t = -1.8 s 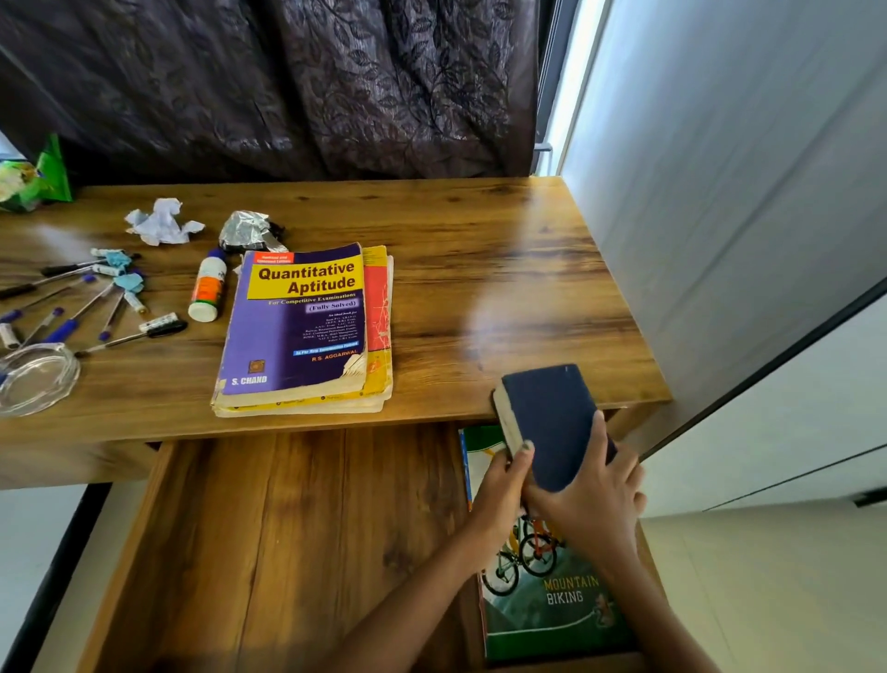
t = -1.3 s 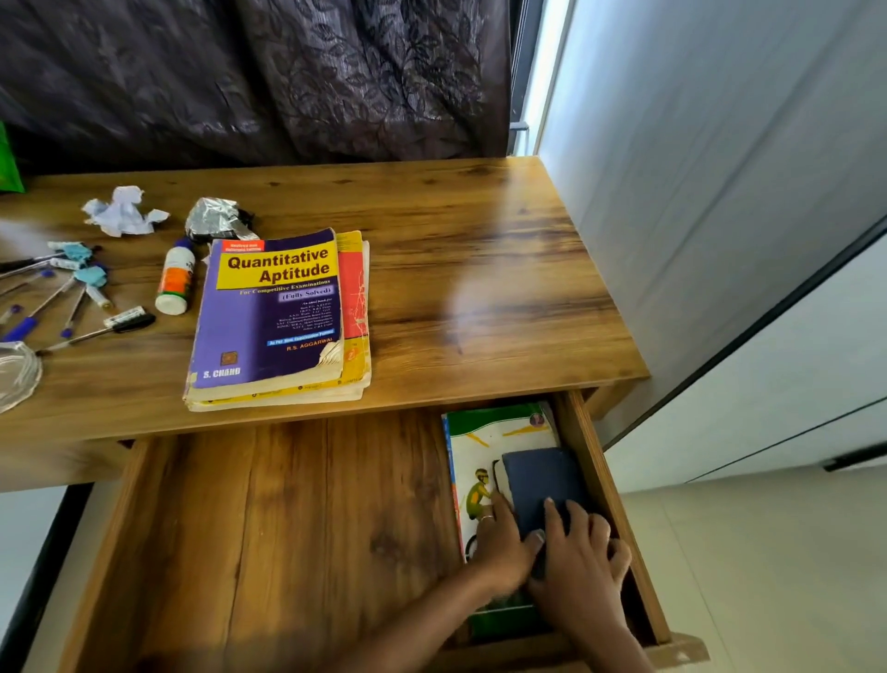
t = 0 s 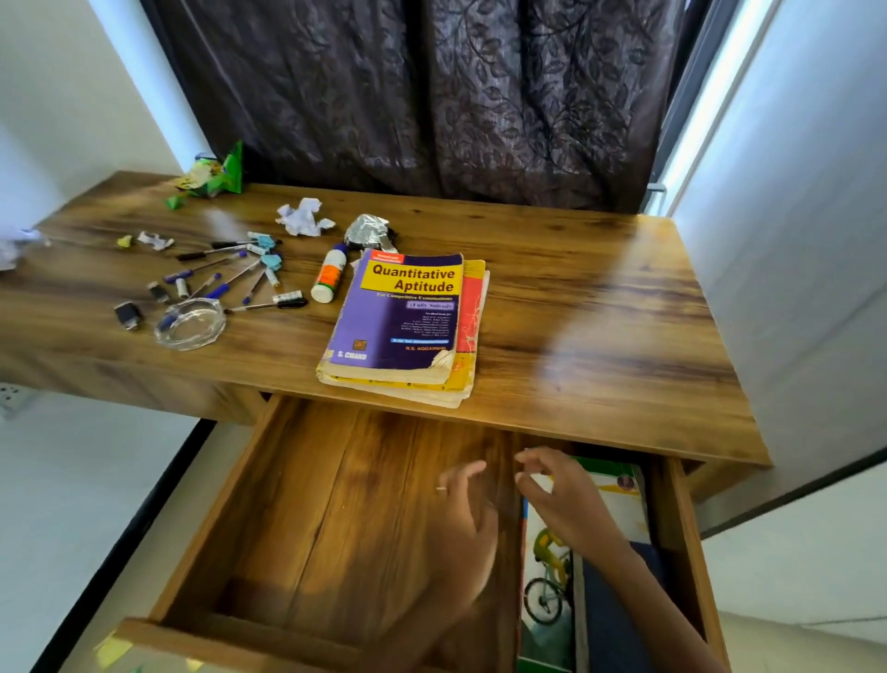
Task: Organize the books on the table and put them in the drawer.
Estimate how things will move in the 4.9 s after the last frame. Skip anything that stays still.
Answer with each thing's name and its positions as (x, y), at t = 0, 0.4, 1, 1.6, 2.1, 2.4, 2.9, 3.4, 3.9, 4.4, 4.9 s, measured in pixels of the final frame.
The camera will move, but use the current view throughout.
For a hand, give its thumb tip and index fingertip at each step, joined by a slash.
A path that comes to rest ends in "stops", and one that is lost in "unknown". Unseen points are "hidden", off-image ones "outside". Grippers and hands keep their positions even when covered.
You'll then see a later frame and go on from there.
stack of books with purple Quantitative Aptitude cover: (405, 325) (406, 323) (398, 367) (388, 446) (404, 447) (403, 445) (418, 540) (421, 574) (462, 583) (455, 581) (441, 575)
left hand: (487, 499)/(489, 460) (365, 346)/(335, 330) (342, 382)/(332, 401) (334, 472)/(332, 430) (346, 481)/(342, 431) (348, 463)/(335, 432) (365, 488)/(364, 486) (374, 512)/(374, 510) (411, 537)/(395, 527) (393, 544)/(388, 533) (386, 544)/(380, 538)
right hand: (517, 473)/(512, 457) (437, 344)/(470, 351) (409, 402)/(441, 401) (393, 494)/(441, 456) (417, 499)/(453, 447) (410, 480)/(453, 435) (439, 519)/(458, 498) (444, 537)/(456, 525) (492, 562)/(491, 565) (490, 520)/(518, 490) (448, 543)/(503, 504)

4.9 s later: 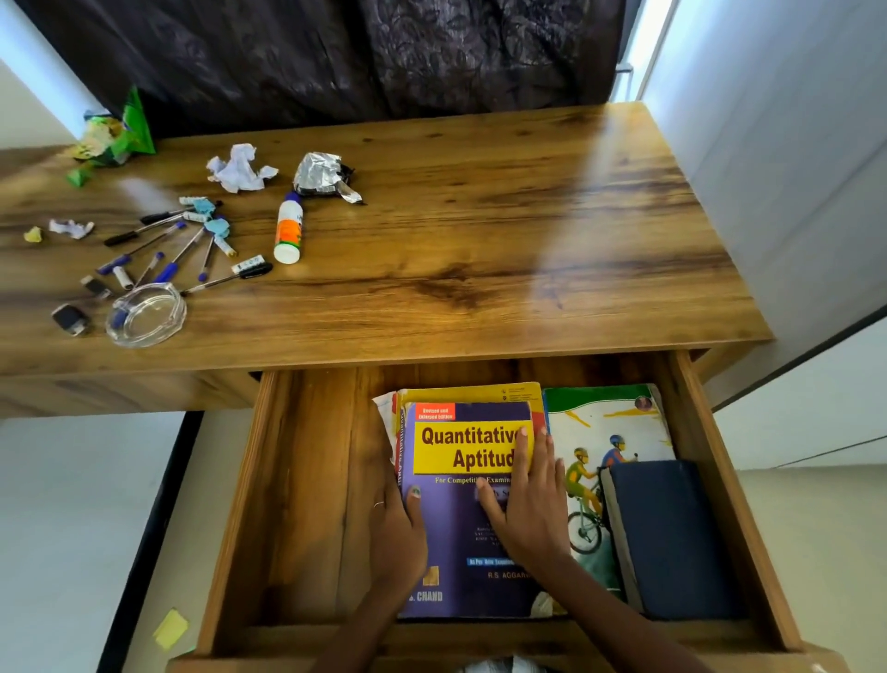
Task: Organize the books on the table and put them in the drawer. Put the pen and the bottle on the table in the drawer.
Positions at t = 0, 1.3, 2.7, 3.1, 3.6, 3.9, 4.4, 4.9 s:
stack of books with purple Quantitative Aptitude cover: (471, 502) (521, 461) (521, 461) (521, 461) (521, 461) (521, 461) hidden hidden
black-capped pen: (229, 279) (229, 279) (241, 272) (195, 250) (81, 234) (108, 254) stops
blue-capped pen: (208, 255) (208, 255) (208, 255) (208, 255) (208, 255) (208, 255) (212, 237) (103, 250)
left hand: (420, 491)/(410, 485) (90, 536)/(72, 480) (115, 269)/(115, 235) (102, 230)/(109, 226) (102, 205)/(122, 199) (97, 215)/(125, 206) (94, 216)/(131, 210) (93, 210)/(132, 208)
right hand: (481, 477)/(525, 429) (111, 518)/(120, 461) (186, 296)/(185, 294) (170, 261)/(154, 228) (0, 236)/(35, 241) (184, 238)/(205, 222) (192, 248)/(204, 222) (75, 244)/(70, 231)

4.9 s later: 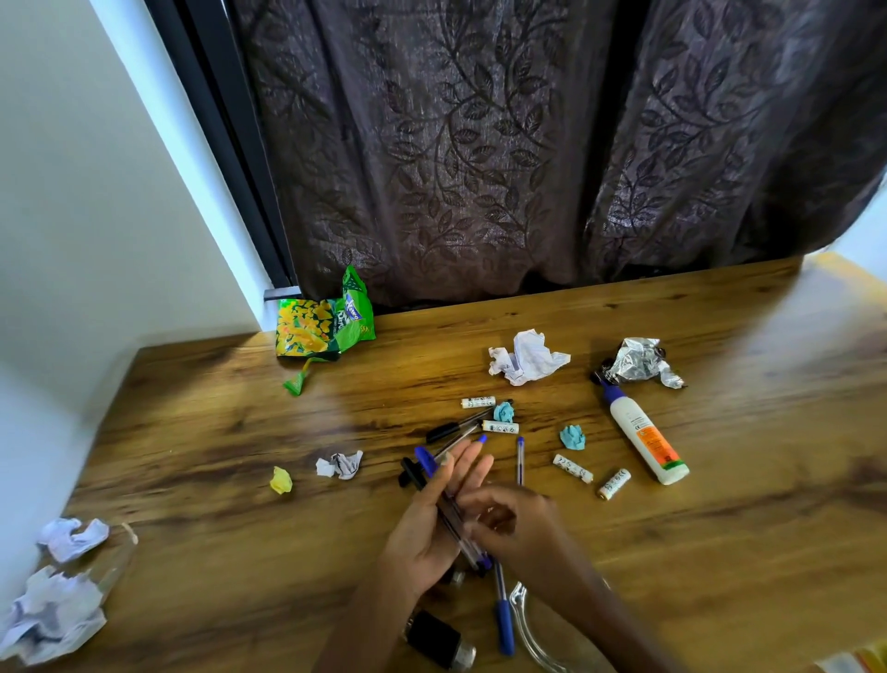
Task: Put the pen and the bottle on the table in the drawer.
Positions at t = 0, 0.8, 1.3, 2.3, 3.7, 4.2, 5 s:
blue-capped pen: (453, 511) (450, 514) (437, 504) hidden hidden hidden hidden
blue-capped pen: (521, 465) (521, 444) (453, 469) (438, 508) hidden hidden hidden
blue-capped pen: (502, 590) (502, 590) (502, 590) (500, 522) (416, 497) hidden hidden
blue-capped pen: (460, 477) (460, 477) (460, 477) (460, 477) (469, 483) (434, 499) hidden
left hand: (455, 460)/(475, 442) (455, 471)/(474, 449) (432, 453)/(457, 433) (426, 461)/(446, 444) (412, 467)/(419, 444) (424, 465)/(433, 443) (396, 466)/(403, 445)
right hand: (465, 524)/(453, 503) (514, 427)/(513, 411) (473, 504)/(471, 500) (500, 481)/(503, 467) (478, 483)/(474, 475) (435, 490)/(430, 484) (454, 450)/(441, 433)

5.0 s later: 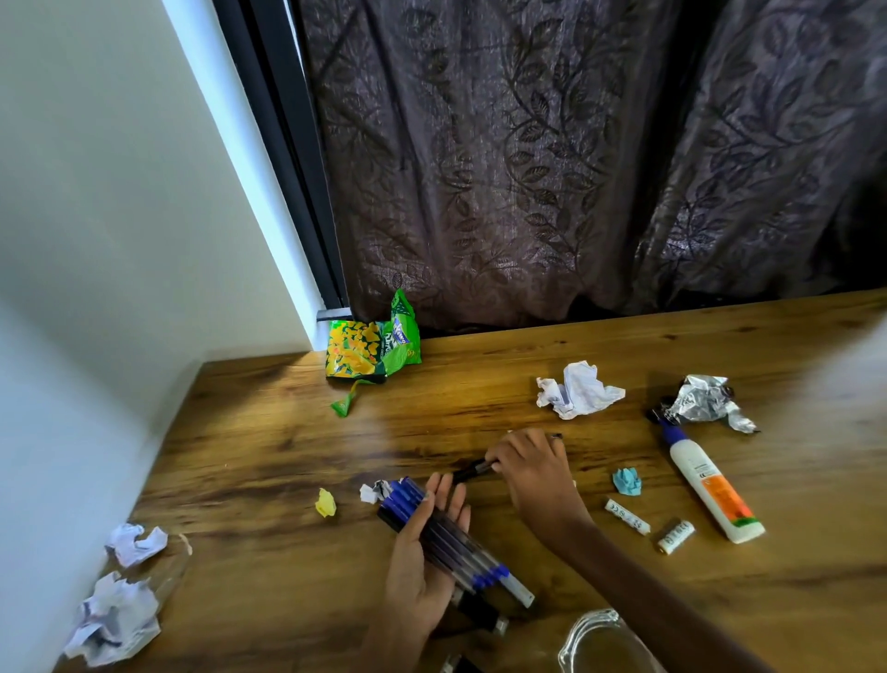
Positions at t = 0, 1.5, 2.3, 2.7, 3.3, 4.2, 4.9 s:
black-capped pen: (496, 468) (457, 539) hidden hidden hidden hidden hidden
black-capped pen: hidden (495, 449) (502, 562) (584, 625) hidden hidden hidden
left hand: (440, 500)/(447, 477) (450, 502)/(453, 475) (479, 528)/(493, 502) (561, 594)/(583, 555) outside outside outside
right hand: (500, 486)/(486, 468) (496, 444)/(481, 428) (552, 522)/(532, 509) (597, 583)/(574, 596) outside outside outside

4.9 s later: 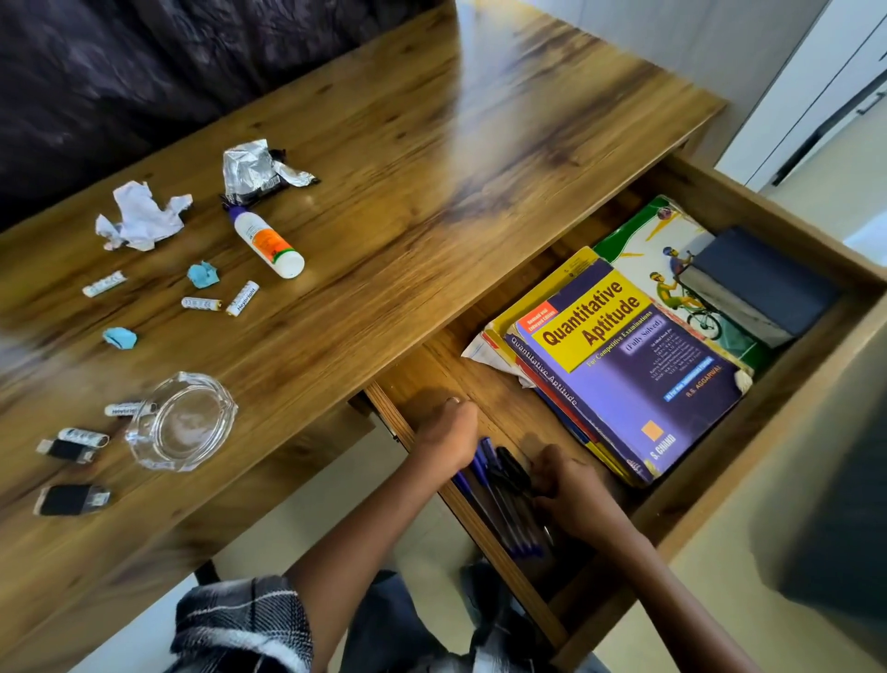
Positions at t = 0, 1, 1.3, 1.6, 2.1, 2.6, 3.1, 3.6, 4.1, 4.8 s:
white glue bottle with orange label: (268, 243) (268, 243) (268, 243) (268, 243) (268, 243) (268, 243) (268, 243) (268, 243) (264, 250) (524, 381)
left hand: (466, 426)/(472, 410) (475, 448)/(488, 436) (478, 453)/(497, 443) (476, 450)/(490, 444) (483, 479)/(470, 458) (473, 466)/(469, 455) (430, 399)/(433, 369) (327, 376)/(314, 341) (328, 374)/(315, 340) (317, 373)/(306, 335)
right hand: (531, 492)/(530, 465) (539, 488)/(533, 473) (538, 487)/(529, 473) (536, 488)/(527, 472) (508, 511)/(522, 452) (511, 495)/(524, 455) (435, 384)/(424, 379) (271, 278)/(280, 243) (275, 267)/(283, 224) (528, 420)/(548, 388)

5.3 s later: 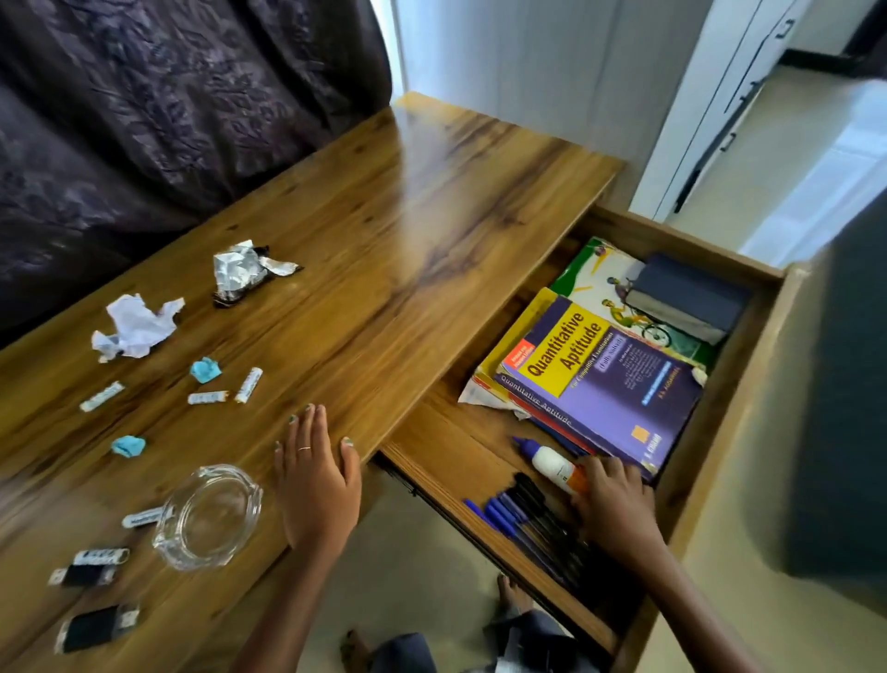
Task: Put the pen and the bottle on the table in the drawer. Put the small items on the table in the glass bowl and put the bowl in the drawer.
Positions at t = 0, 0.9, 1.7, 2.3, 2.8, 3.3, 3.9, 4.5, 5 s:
wooden drawer: (589, 416) (567, 410) (526, 352) (523, 314) (524, 293) (496, 326) (496, 326) hidden hidden
small white battery: (248, 384) (248, 384) (248, 384) (248, 384) (248, 384) (248, 384) (248, 384) (218, 401) (75, 517)
small white battery: (208, 397) (208, 397) (208, 397) (208, 397) (208, 397) (208, 397) (208, 397) (208, 397) (172, 405)
left hand: (342, 443)/(314, 414) (346, 439)/(318, 415) (409, 439)/(339, 404) (446, 460)/(372, 399) (407, 457)/(373, 411) (406, 481)/(364, 436) (218, 536)/(190, 503) (69, 470)/(94, 440) (41, 473)/(96, 435)
right hand: (572, 491)/(584, 453) (585, 464)/(595, 449) (441, 409)/(442, 372) (446, 464)/(384, 378) (429, 424)/(397, 384) (410, 433)/(390, 402) (261, 419)/(238, 392) (220, 410)/(217, 396) (144, 421)/(135, 418)

